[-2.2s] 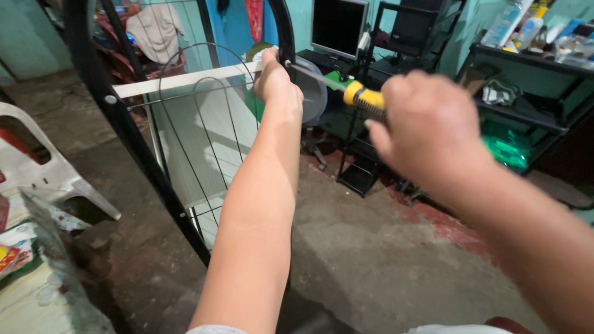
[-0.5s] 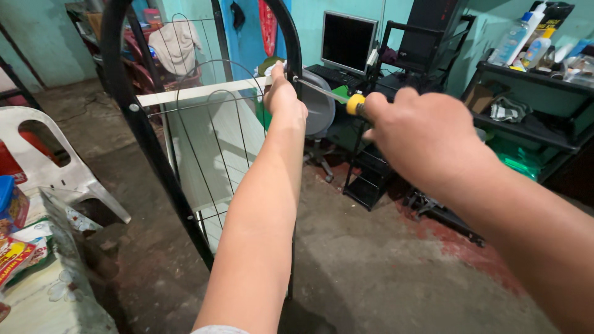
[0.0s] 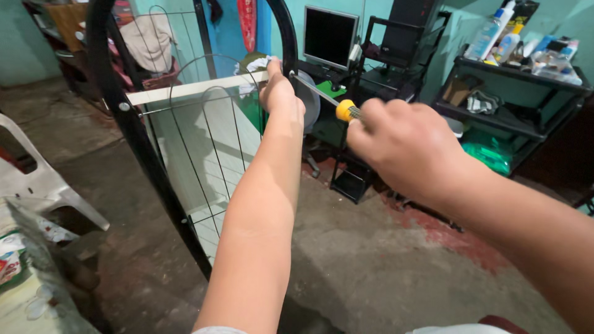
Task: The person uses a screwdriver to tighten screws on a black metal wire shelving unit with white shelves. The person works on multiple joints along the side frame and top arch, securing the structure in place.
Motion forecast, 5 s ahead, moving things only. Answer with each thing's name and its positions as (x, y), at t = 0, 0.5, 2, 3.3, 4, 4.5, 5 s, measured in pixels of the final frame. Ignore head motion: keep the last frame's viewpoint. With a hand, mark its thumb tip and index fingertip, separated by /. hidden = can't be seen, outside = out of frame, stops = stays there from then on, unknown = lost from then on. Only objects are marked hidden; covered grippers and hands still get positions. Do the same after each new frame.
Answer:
yellow and black screwdriver: (347, 111) (357, 101) (346, 93) (354, 100) (348, 103) (347, 97) (351, 100)
left hand: (272, 56)/(280, 61) (268, 57)/(279, 63) (265, 60)/(276, 61) (262, 71)/(266, 68) (254, 74)/(259, 75) (253, 73)/(260, 74) (275, 70)/(292, 76)
right hand: (371, 147)/(365, 133) (377, 112)/(392, 110) (380, 114)/(376, 105) (376, 114)/(384, 93) (358, 123)/(374, 103) (373, 128)/(383, 104) (368, 114)/(384, 87)

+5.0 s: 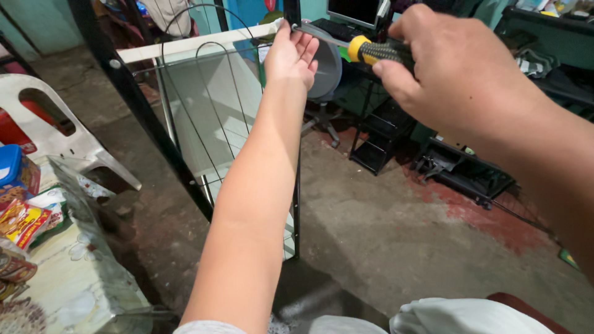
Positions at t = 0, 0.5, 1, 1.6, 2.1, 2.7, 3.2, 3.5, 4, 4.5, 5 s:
yellow and black screwdriver: (362, 49) (363, 46) (354, 52) (354, 63) (352, 55) (355, 67) (357, 61) (359, 56) (363, 66) (358, 66) (356, 69)
right hand: (380, 66)/(402, 32) (382, 90)/(407, 56) (383, 87)/(373, 58) (367, 92)/(385, 63) (389, 89)/(377, 74) (380, 111)/(372, 73) (367, 93)/(396, 57) (399, 97)/(383, 85) (374, 96)/(394, 61) (365, 114)/(374, 78) (394, 127)/(374, 96)

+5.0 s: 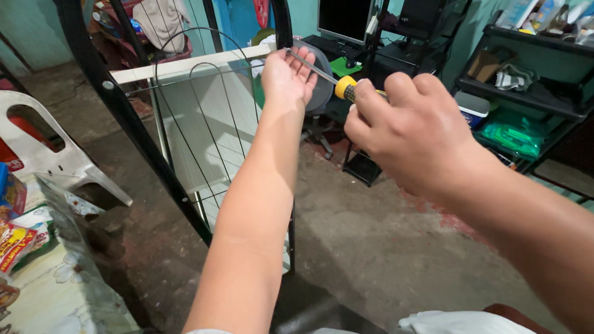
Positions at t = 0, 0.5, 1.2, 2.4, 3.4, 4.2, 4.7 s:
left hand: (283, 48)/(296, 47) (284, 42)/(292, 45) (282, 47)/(290, 44) (278, 39)/(290, 44) (278, 41)/(289, 43) (278, 42)/(287, 46) (277, 46)/(284, 42)
right hand: (385, 141)/(365, 113) (371, 112)/(390, 81) (392, 139)/(372, 120) (388, 116)/(375, 103) (379, 131)/(370, 113) (389, 110)/(382, 96) (390, 104)/(390, 94)

